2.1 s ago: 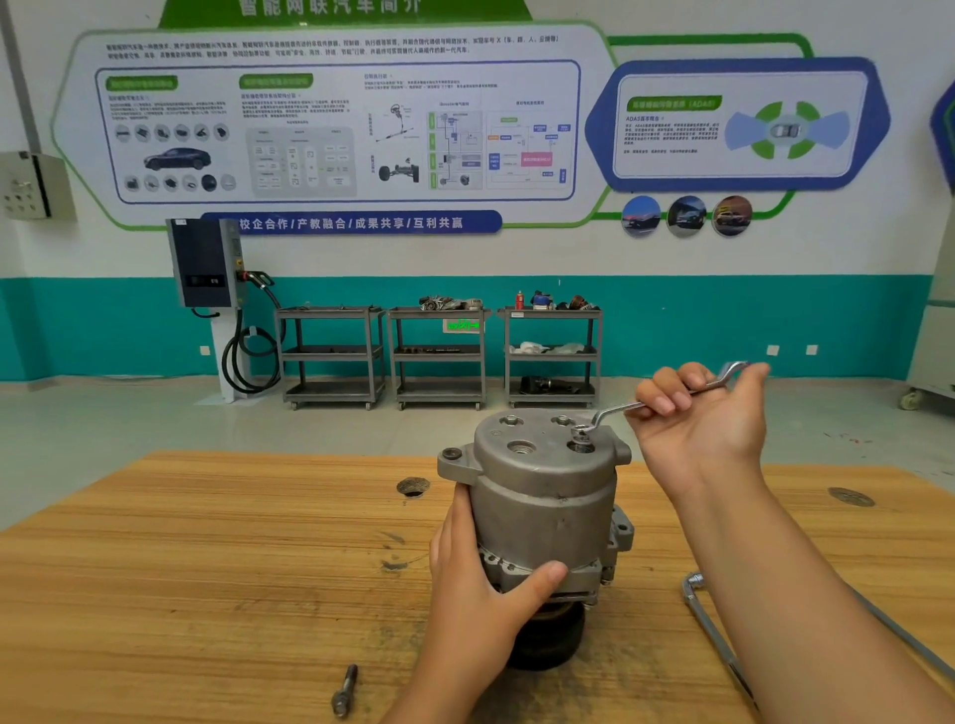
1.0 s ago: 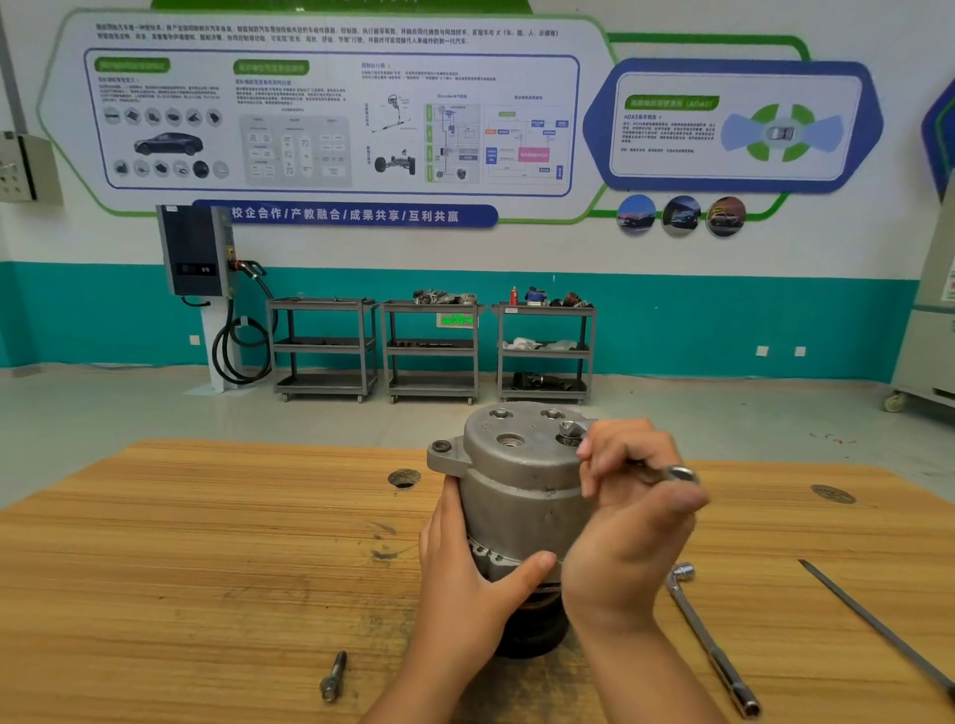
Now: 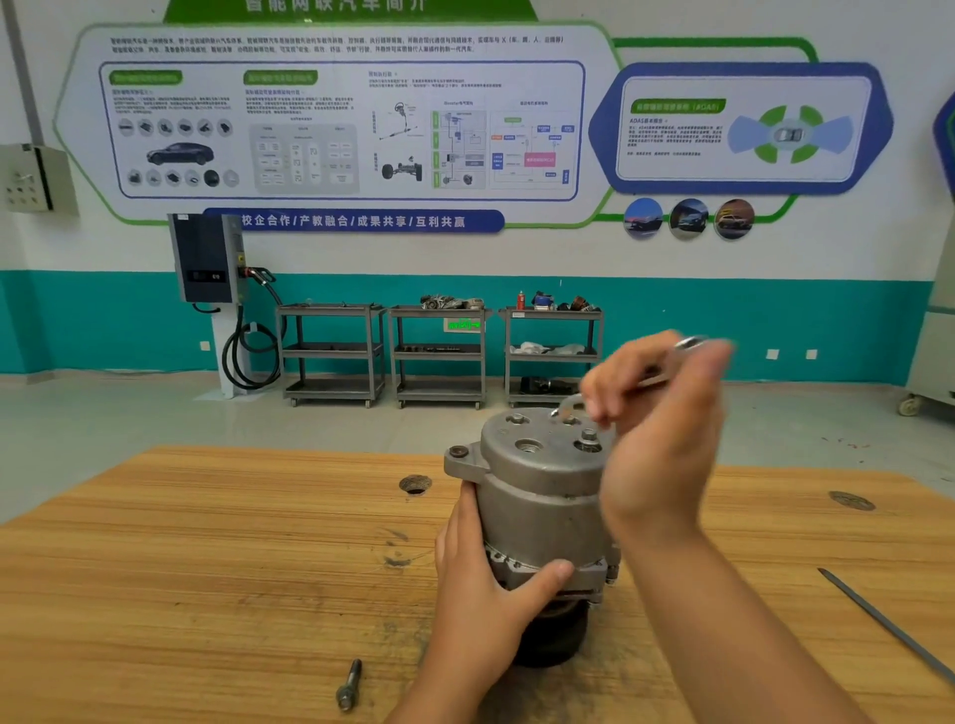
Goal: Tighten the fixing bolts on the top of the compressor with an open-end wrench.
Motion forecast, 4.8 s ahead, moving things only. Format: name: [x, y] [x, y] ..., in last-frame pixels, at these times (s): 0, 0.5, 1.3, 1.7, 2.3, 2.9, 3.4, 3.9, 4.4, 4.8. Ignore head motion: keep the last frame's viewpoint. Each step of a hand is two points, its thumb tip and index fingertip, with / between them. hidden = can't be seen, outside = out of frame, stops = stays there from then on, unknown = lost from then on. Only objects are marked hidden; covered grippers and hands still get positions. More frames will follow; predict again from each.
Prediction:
offset ring wrench: [624, 382] [661, 413] [632, 467] [497, 442] [680, 389] [666, 422] [689, 456] [563, 457] [533, 442] [661, 363]
left hand: [578, 564]/[477, 458] [574, 558]/[474, 457] [574, 556]/[473, 459] [545, 542]/[530, 519] [576, 559]/[479, 462] [575, 559]/[473, 460] [573, 561]/[473, 458] [566, 518]/[500, 475] [561, 543]/[484, 471] [581, 571]/[475, 462]
right hand: [730, 332]/[616, 387] [761, 383]/[703, 401] [702, 490]/[608, 492] [422, 434]/[461, 452] [807, 333]/[711, 387] [775, 403]/[707, 412] [852, 471]/[693, 463] [551, 458]/[525, 480] [494, 433]/[492, 450] [784, 301]/[636, 364]

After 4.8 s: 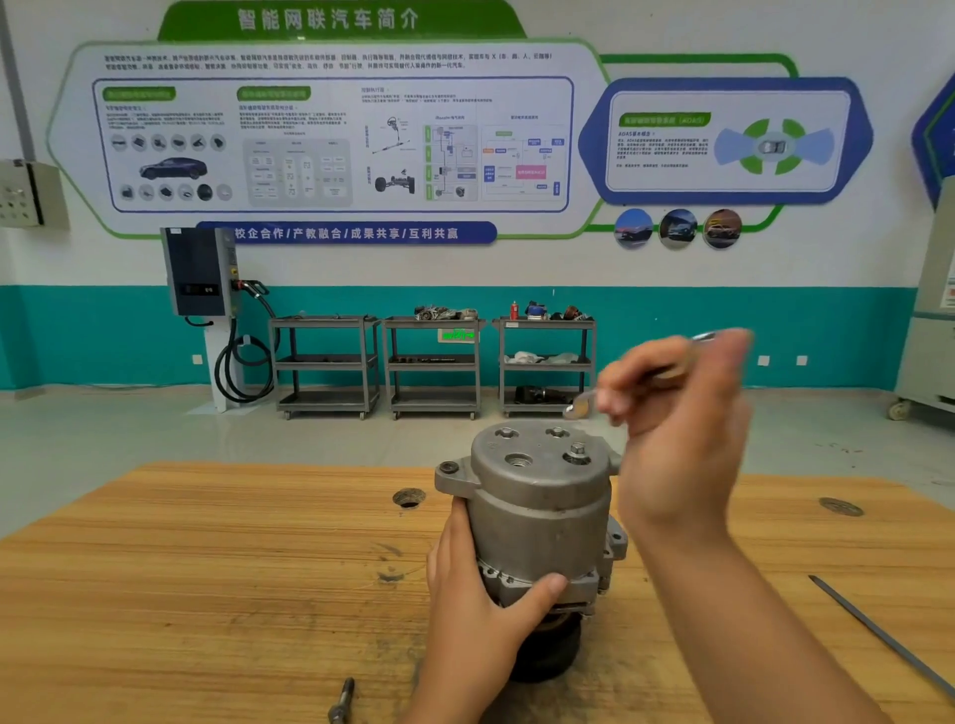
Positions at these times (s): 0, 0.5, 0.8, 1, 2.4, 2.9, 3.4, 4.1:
offset ring wrench: [642, 379] [660, 412] [648, 422] [644, 426] hidden [482, 453] [655, 362] [654, 419]
right hand: [754, 320]/[618, 380] [754, 377]/[700, 403] [729, 392]/[687, 410] [721, 399]/[683, 411] unknown

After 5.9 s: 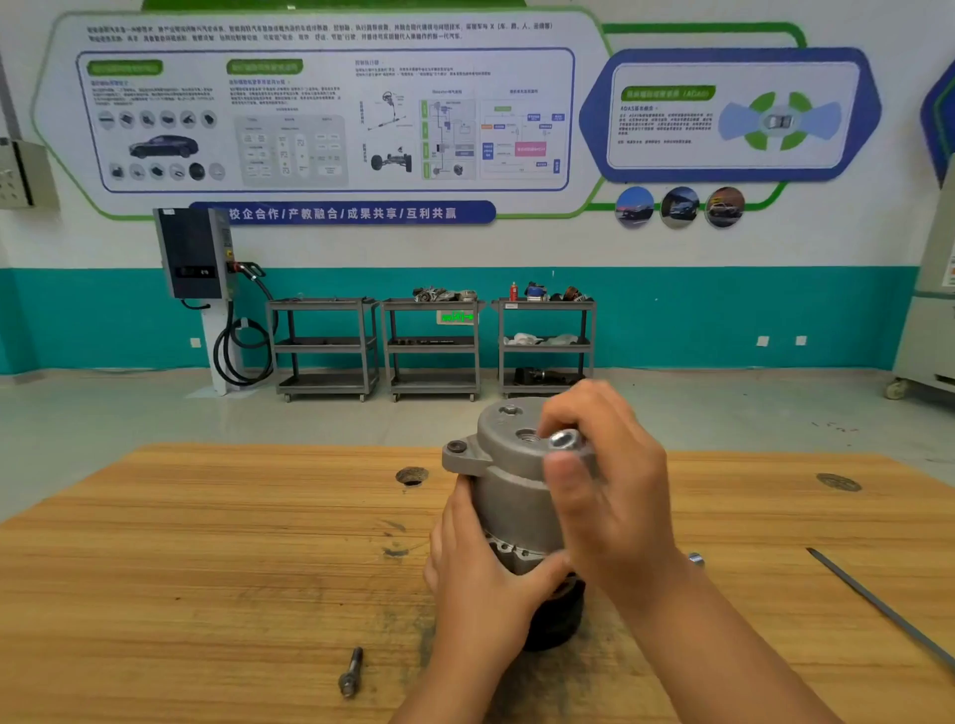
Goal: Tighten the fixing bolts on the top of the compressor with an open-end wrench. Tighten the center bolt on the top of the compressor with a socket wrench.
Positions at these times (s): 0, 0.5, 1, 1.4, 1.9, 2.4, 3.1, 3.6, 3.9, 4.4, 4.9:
offset ring wrench: hidden [689, 576] [662, 655] [635, 649] stops
L-shaped socket wrench: [695, 561] [695, 561] [695, 561] [717, 628] [671, 443] [615, 325] [587, 332] [604, 332] stops
left hand: [567, 542]/[470, 466] [576, 545]/[464, 454] [576, 548]/[464, 455] [578, 551]/[466, 455] [578, 550]/[468, 454] [583, 553]/[473, 459] [584, 554]/[474, 452] [582, 553]/[475, 465] [580, 552]/[469, 456] [585, 552]/[473, 456] [587, 555]/[475, 460]

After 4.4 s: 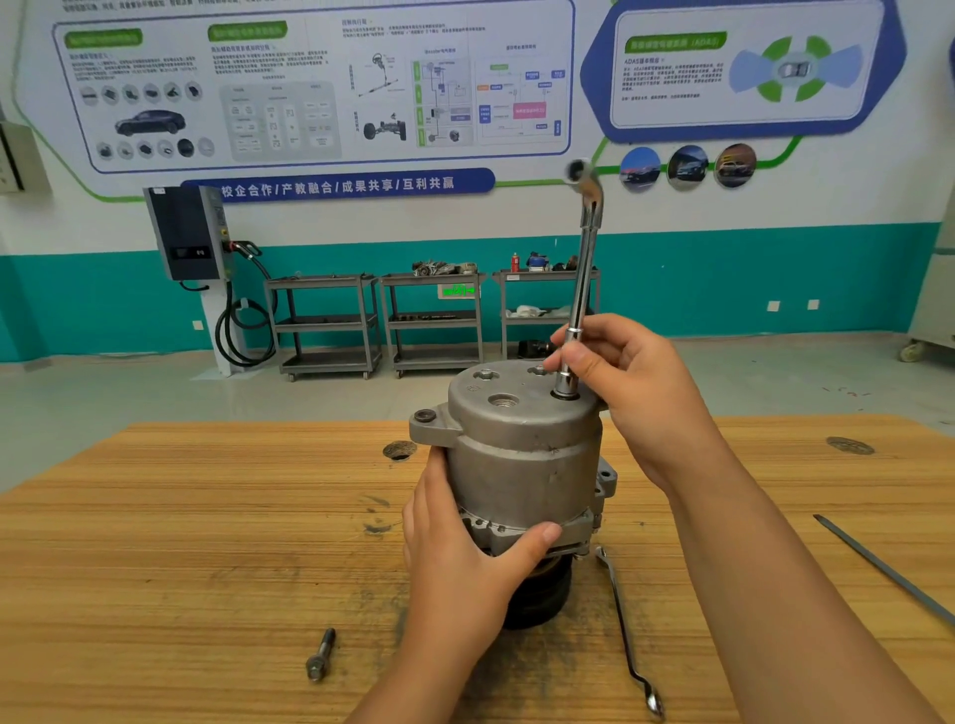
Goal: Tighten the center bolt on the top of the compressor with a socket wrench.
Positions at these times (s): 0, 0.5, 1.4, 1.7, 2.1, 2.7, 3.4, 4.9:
right hand: [557, 340]/[551, 326] [552, 335]/[560, 331] [568, 342]/[548, 329] [568, 338]/[556, 314] [567, 341]/[550, 322] [548, 345]/[569, 335] [539, 346]/[564, 343] [537, 350]/[555, 356]

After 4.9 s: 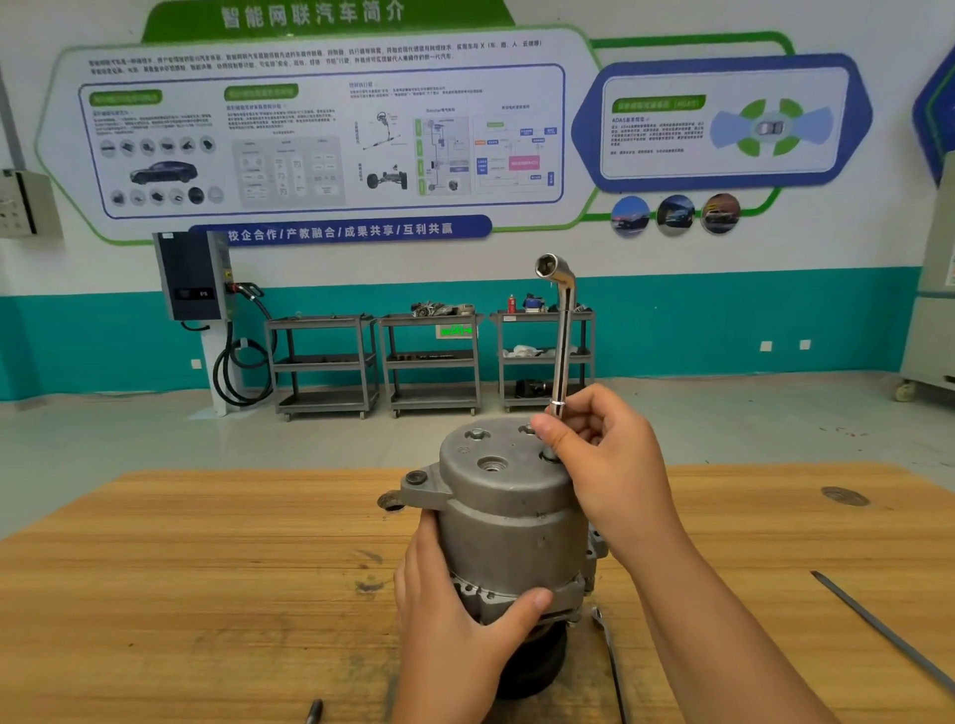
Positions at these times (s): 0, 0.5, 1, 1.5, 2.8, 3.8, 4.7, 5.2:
L-shaped socket wrench: [563, 357] [562, 356] [561, 350] [535, 360] [587, 353] [511, 337] [505, 340] [512, 344]
steel flange bolt: [313, 712] hidden hidden hidden [497, 445] [482, 459] [490, 467] [496, 465]
left hand: [557, 607]/[426, 493] [562, 611]/[429, 492] [570, 605]/[421, 493] [381, 665]/[325, 604] [498, 449]/[519, 413] [514, 461]/[493, 420] [499, 454]/[467, 421] [503, 452]/[480, 423]
right hand: [527, 412]/[544, 418] [530, 409]/[545, 412] [536, 392]/[547, 405] [513, 402]/[508, 403] [543, 388]/[530, 396] [493, 382]/[481, 373] [496, 388]/[478, 379] [502, 396]/[478, 383]

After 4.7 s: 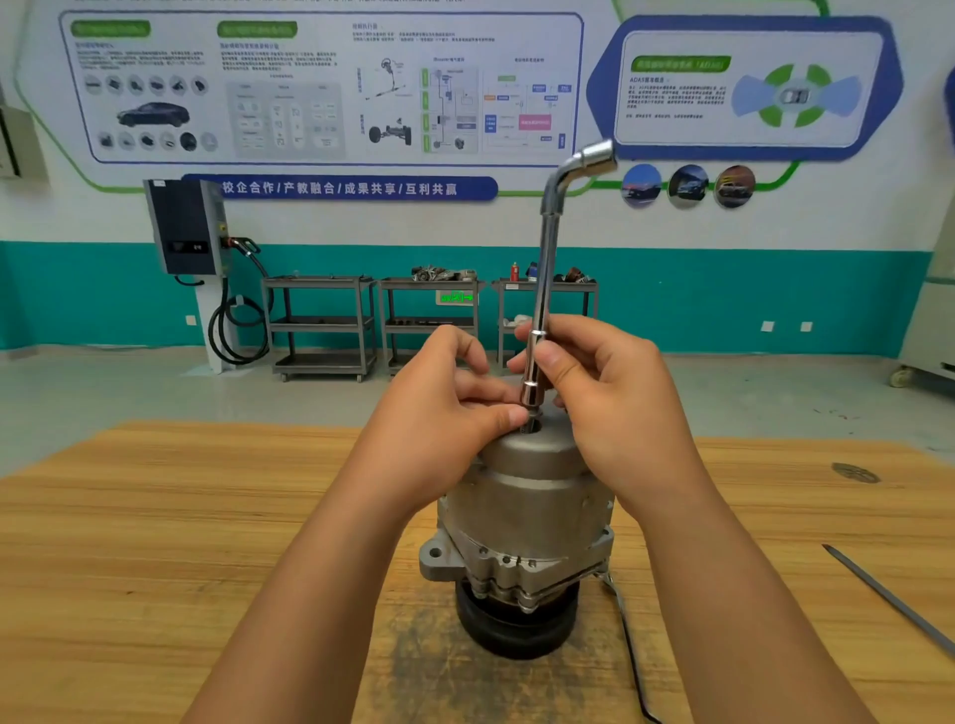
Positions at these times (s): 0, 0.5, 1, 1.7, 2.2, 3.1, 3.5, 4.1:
left hand: [525, 411]/[493, 374] [529, 409]/[507, 376] [529, 409]/[517, 372] [532, 336]/[543, 326] [533, 336]/[547, 331] [539, 351]/[553, 332] [552, 341]/[561, 327] [555, 354]/[550, 332]
right hand: [528, 338]/[512, 325] [534, 348]/[511, 329] [536, 356]/[511, 345] [514, 361]/[525, 350] [511, 372]/[483, 357] [514, 385]/[511, 373] [509, 384]/[515, 379] [516, 395]/[523, 380]

